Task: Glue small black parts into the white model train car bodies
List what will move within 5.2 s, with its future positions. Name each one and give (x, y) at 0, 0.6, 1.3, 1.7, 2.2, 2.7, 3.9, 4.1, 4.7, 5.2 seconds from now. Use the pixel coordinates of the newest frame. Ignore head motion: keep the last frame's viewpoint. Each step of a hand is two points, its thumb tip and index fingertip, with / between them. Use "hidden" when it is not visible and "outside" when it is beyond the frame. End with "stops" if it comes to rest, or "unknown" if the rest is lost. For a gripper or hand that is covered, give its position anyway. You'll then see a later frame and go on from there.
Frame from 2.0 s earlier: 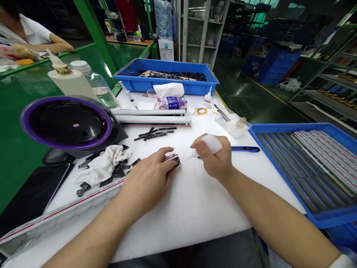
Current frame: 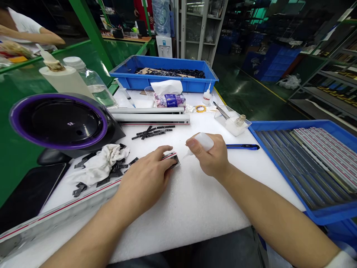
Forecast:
white model train car body with red stripe: (92, 203) (92, 203) (90, 204) (93, 201) (93, 200) (92, 199) (105, 194) (108, 192) (98, 196) (100, 195)
small translucent glue bottle: (201, 144) (215, 137) (198, 125) (194, 130) stops
thin needle applicator: hidden hidden hidden hidden (243, 116) (261, 105) (268, 104) (258, 108) hidden hidden
right hand: (186, 140)/(191, 152) (209, 126)/(202, 140) (195, 128)/(197, 121) (196, 134)/(194, 121) (246, 112)/(247, 112) (241, 106)/(245, 115) (281, 92)/(282, 101) (269, 97)/(268, 105) (206, 150)/(201, 147) (208, 151)/(204, 151)

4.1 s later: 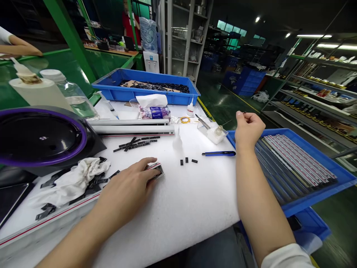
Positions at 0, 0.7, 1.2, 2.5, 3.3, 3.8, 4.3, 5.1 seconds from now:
white model train car body with red stripe: (84, 211) (71, 217) (74, 215) (118, 197) (99, 218) (114, 199) (112, 203) (121, 215)
small translucent glue bottle: (177, 142) (177, 142) (177, 142) (177, 142) (177, 142) (177, 142) (177, 135) (36, 232)
small black rectangular part: (186, 160) (187, 160) hidden (157, 161) hidden hidden hidden hidden
left hand: (155, 177)/(159, 175) (156, 177)/(160, 173) (155, 173)/(160, 169) outside/(16, 250) outside outside/(34, 257) outside/(27, 262) outside
right hand: (237, 112)/(238, 118) (190, 159)/(185, 157) (192, 160)/(188, 160) (161, 162)/(163, 162) outside (185, 133)/(188, 120) (171, 142)/(171, 130) outside

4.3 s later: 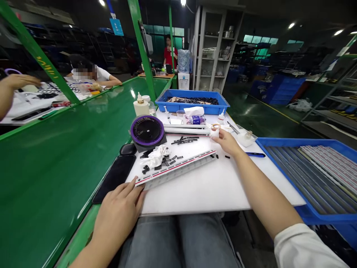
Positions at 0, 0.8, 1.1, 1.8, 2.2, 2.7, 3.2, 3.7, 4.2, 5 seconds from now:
white model train car body with red stripe: (176, 170) (186, 174) (187, 173) (187, 173) (188, 173) (187, 173) (187, 172) (187, 172) (185, 175) (183, 176)
small translucent glue bottle: (215, 133) (166, 162) (159, 173) (157, 173) (157, 173) (158, 172) (157, 172) (158, 171) (185, 140) (196, 146)
left hand: (146, 193)/(144, 187) (155, 190)/(145, 192) (154, 189)/(145, 191) (154, 188)/(144, 193) (154, 188)/(144, 191) (154, 187)/(145, 191) (153, 187)/(144, 191) (153, 187)/(144, 190) (154, 189)/(145, 190) (153, 191)/(145, 190)
right hand: (211, 137)/(210, 130) (155, 161)/(156, 169) (146, 174)/(145, 179) (144, 176)/(148, 182) (144, 175)/(150, 183) (145, 174)/(152, 182) (145, 172)/(153, 181) (144, 173)/(153, 181) (181, 136)/(176, 141) (198, 149)/(195, 143)

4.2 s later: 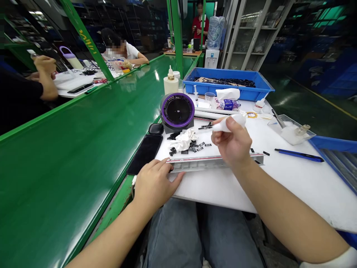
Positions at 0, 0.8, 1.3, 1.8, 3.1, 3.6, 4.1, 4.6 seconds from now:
white model train car body with red stripe: (215, 163) (211, 164) (211, 162) (207, 160) (214, 163) (212, 163) (207, 163) (211, 162)
small translucent glue bottle: (230, 124) (227, 133) stops
thin needle applicator: hidden hidden hidden (310, 123) (176, 174) (194, 166) hidden hidden
left hand: (182, 172)/(172, 170) (180, 173)/(172, 170) (180, 172)/(172, 169) (178, 172)/(179, 167) (180, 173)/(172, 173) (181, 173)/(171, 172) stops
right hand: (227, 118)/(216, 124) (229, 137)/(226, 130) (229, 141)/(227, 130) (317, 116)/(327, 112) (182, 171)/(181, 175) (200, 167)/(198, 165) unknown

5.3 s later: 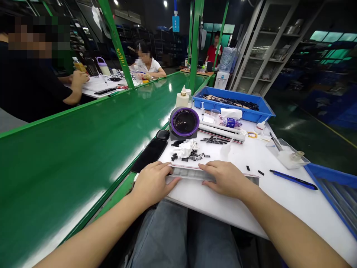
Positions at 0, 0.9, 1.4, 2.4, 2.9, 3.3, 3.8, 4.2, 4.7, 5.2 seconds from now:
white model train car body with red stripe: (211, 176) (208, 179) (214, 185) (244, 164) (215, 179) (219, 176) (217, 172) (218, 174) (223, 185) (219, 181)
small black rectangular part: (261, 173) (261, 173) (261, 173) (261, 173) (261, 173) (261, 169) (262, 170) (261, 164) hidden hidden
left hand: (179, 178)/(171, 176) (173, 182)/(169, 179) (178, 187)/(175, 158) (204, 192)/(199, 160) (186, 179)/(190, 170) (224, 191)/(235, 179) (179, 184)/(187, 164) (178, 176)/(179, 158) (179, 189)/(185, 173) (179, 187)/(184, 183)
right hand: (206, 182)/(199, 166) (209, 188)/(200, 172) (220, 189)/(205, 183) (255, 157)/(250, 153) (281, 211)/(260, 201) (268, 172)/(257, 170) (267, 172)/(259, 174) (265, 168)/(261, 169) (189, 194)/(183, 197) (239, 152)/(242, 142)

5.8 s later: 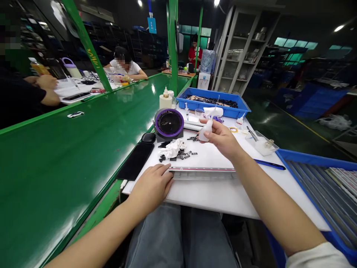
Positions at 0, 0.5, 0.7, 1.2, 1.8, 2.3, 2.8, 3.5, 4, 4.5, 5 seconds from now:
white model train car body with red stripe: (205, 173) (211, 175) (211, 174) (211, 176) (213, 174) (214, 173) (215, 174) (214, 175) (215, 174) (206, 172) (206, 173)
small translucent glue bottle: (205, 132) (204, 146) (202, 166) (192, 168) (191, 167) (192, 167) (193, 166) (194, 165) (194, 166) (233, 126) (230, 136)
right hand: (202, 135)/(199, 125) (202, 146)/(198, 147) (192, 163)/(188, 165) (180, 167)/(178, 170) (179, 167)/(177, 170) (180, 166)/(178, 170) (181, 166)/(180, 171) (181, 166)/(181, 170) (181, 166)/(181, 170) (233, 125)/(225, 123) (228, 142)/(233, 138)

